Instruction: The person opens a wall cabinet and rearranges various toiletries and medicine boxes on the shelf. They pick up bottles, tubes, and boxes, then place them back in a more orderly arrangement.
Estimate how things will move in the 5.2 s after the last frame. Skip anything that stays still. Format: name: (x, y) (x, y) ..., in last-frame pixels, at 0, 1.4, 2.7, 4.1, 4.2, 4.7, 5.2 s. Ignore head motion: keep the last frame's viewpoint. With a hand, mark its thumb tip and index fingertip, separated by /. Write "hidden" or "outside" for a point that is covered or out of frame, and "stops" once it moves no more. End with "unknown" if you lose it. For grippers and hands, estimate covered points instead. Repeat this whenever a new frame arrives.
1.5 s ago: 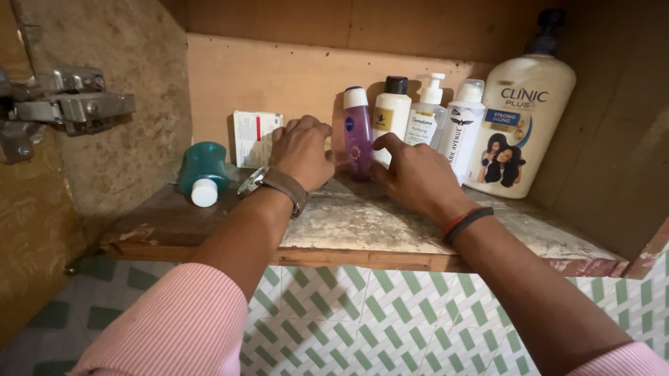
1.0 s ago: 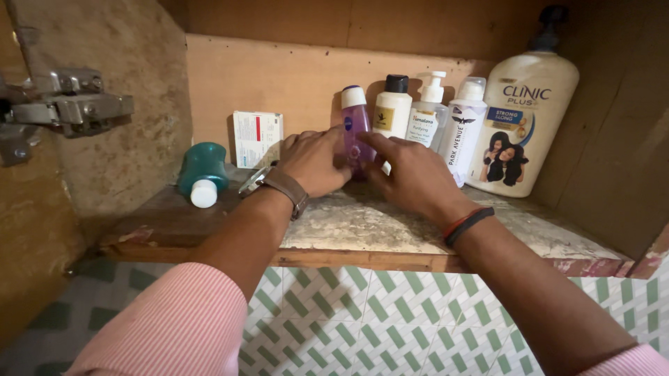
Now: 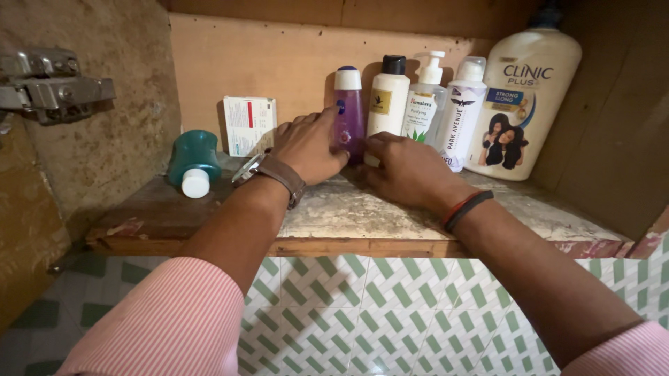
left hand: (343, 157)/(333, 103) (328, 146)/(324, 126) (327, 128)/(311, 120) (313, 112)/(299, 99) (314, 106)/(301, 96) (279, 180)/(253, 157) (195, 163)/(186, 139)
right hand: (355, 173)/(359, 151) (355, 173)/(363, 151) (361, 177)/(360, 170) (357, 179)/(361, 173) (356, 179)/(361, 174) (359, 181)/(362, 174) (359, 179)/(363, 143)

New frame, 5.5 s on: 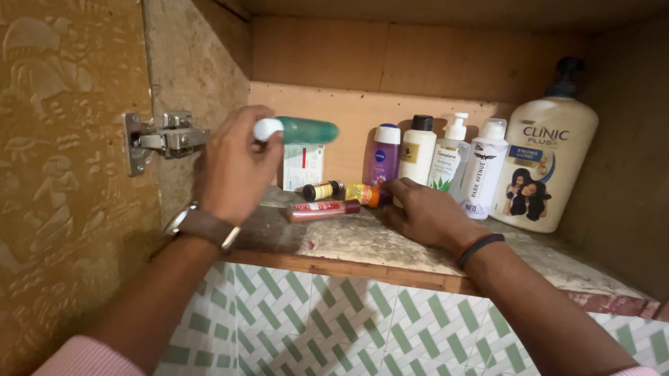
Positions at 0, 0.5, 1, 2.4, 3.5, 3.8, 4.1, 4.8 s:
teal bottle with white cap: (300, 131) (347, 159) stops
left hand: (276, 136)/(268, 118) (347, 138)/(332, 118) (350, 159)/(327, 121) (331, 162)/(329, 136) (338, 166)/(329, 155) (342, 186)/(314, 185) (329, 179)/(313, 177) (309, 177)/(301, 171)
right hand: (382, 214)/(388, 186) (382, 211)/(385, 193) (381, 210)/(385, 193) (382, 212)/(389, 197) (382, 206)/(388, 189) (377, 206)/(385, 199) (372, 215)/(376, 203) (366, 212)/(373, 199)

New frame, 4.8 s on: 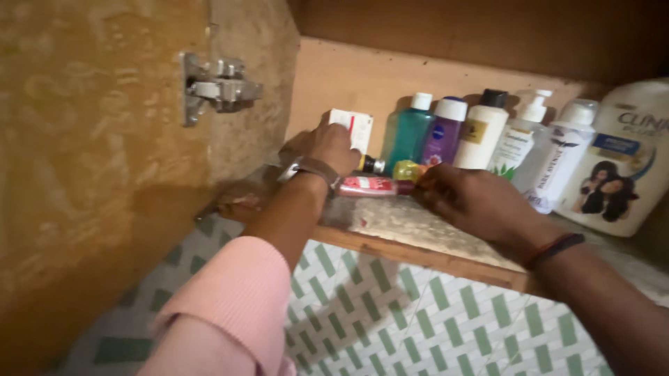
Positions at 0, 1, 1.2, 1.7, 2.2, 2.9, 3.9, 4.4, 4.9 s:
small red bottle with maroon cap: (371, 186) (395, 105) (376, 103) (402, 103) (394, 124) (382, 137) (382, 137) (382, 137) (369, 177)
small yellow jar with orange lid: (410, 171) (410, 171) (410, 176) (396, 179) (401, 175) (399, 175) (400, 181) (402, 183) (412, 176)
white medicine box with red stripe: (351, 129) hidden hidden hidden hidden (360, 119) (341, 128) (282, 158) (282, 158)
left hand: (352, 151)/(344, 143) (389, 131)/(382, 123) (379, 125)/(374, 124) (403, 130)/(389, 123) (391, 144)/(378, 131) (388, 152)/(378, 143) (340, 123)/(337, 108) (366, 136)/(375, 129) (368, 169)/(380, 162)
right hand: (420, 199)/(427, 184) (428, 165)/(438, 149) (415, 194)/(422, 166) (404, 198)/(409, 168) (406, 196)/(411, 170) (405, 197)/(412, 170) (405, 197)/(416, 174) (407, 201)/(415, 176) (414, 192)/(427, 161)

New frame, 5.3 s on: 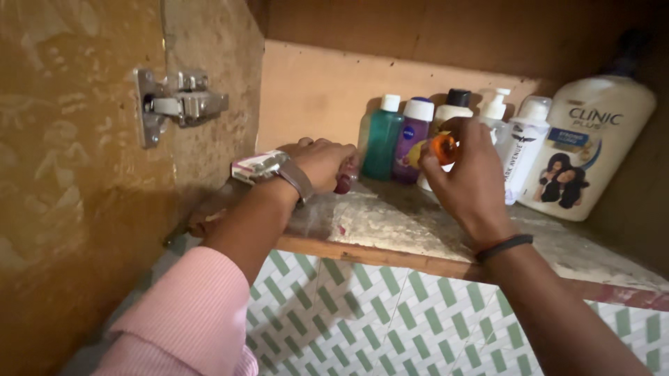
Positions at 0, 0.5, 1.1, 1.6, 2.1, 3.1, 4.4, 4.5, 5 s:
small red bottle with maroon cap: (346, 175) (348, 180) (348, 147) (351, 144) (358, 143) (368, 148) stops
small yellow jar with orange lid: (434, 151) (434, 156) (429, 163) (422, 171) (416, 179) (416, 183) (417, 182) (415, 183) (405, 187)
small dark bottle with yellow label: hidden hidden hidden hidden hidden (315, 149) (334, 150) stops
left hand: (336, 179)/(352, 168) (347, 170)/(354, 164) (344, 156)/(345, 145) (346, 153)/(342, 142) (351, 152)/(346, 135) (317, 145)/(307, 126) (328, 151)/(298, 126) (319, 173)/(289, 138) (329, 179)/(317, 146)
right hand: (428, 153)/(448, 127) (424, 161)/(442, 136) (419, 166)/(437, 140) (410, 169)/(428, 146) (403, 181)/(415, 160) (400, 188)/(413, 160) (401, 186)/(412, 160) stops

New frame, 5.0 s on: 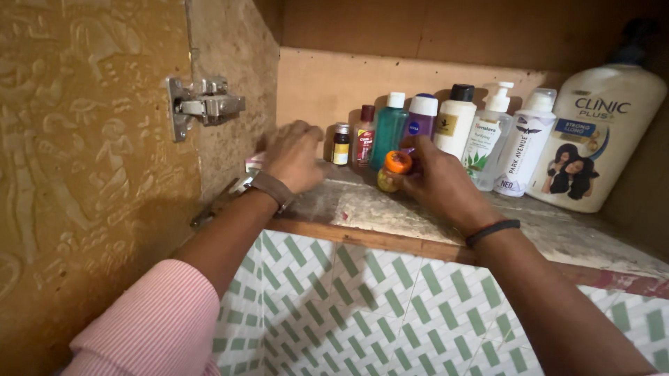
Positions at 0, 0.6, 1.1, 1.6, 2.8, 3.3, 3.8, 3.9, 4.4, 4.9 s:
small yellow jar with orange lid: (393, 171) (355, 123) (324, 143) (316, 145) stops
white medicine box with red stripe: (256, 162) (256, 162) hidden hidden (365, 128) (406, 155) (397, 155) (385, 157) (564, 204) (571, 214)
left hand: (334, 171)/(322, 141) (367, 146)/(354, 125) (329, 158)/(311, 139) (311, 156)/(301, 138) (355, 112)/(341, 88) (390, 137)/(383, 128) (324, 159)/(311, 148) (322, 170)/(310, 157) (324, 162)/(314, 153) (318, 163)/(308, 154)
right hand: (397, 178)/(405, 147) (398, 160)/(410, 127) (400, 166)/(406, 138) (399, 167)/(403, 148) (394, 166)/(408, 146) (411, 148)/(427, 130) (403, 161)/(415, 136) (397, 166)/(408, 141) (565, 244)/(573, 193) (594, 137)/(641, 119)

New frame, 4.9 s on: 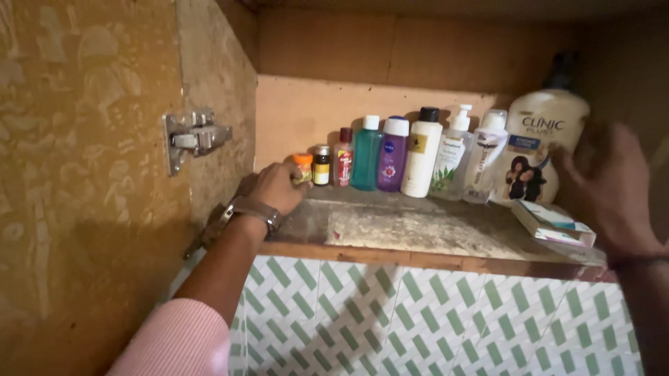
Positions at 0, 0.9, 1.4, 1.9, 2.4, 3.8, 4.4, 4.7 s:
small yellow jar with orange lid: (302, 168) (302, 168) (302, 168) hidden hidden hidden (332, 176) (450, 176)
large Clinic Plus shampoo pump bottle: (538, 146) (562, 120) (464, 115) (352, 141) (282, 120) (299, 88) (295, 92) (274, 117)
left hand: (309, 185)/(298, 178) (300, 172)/(289, 166) (314, 170)/(300, 159) (343, 177)/(313, 143) (304, 148)/(265, 133) (310, 139)/(250, 99) (309, 141)/(246, 104) (300, 145)/(260, 133)
right hand: (552, 151)/(587, 134) (535, 144)/(596, 116) (452, 158)/(500, 96) (349, 160)/(371, 129) (377, 137)/(388, 129) (295, 180)/(289, 165) (338, 179)/(345, 160) (444, 174)/(457, 158)

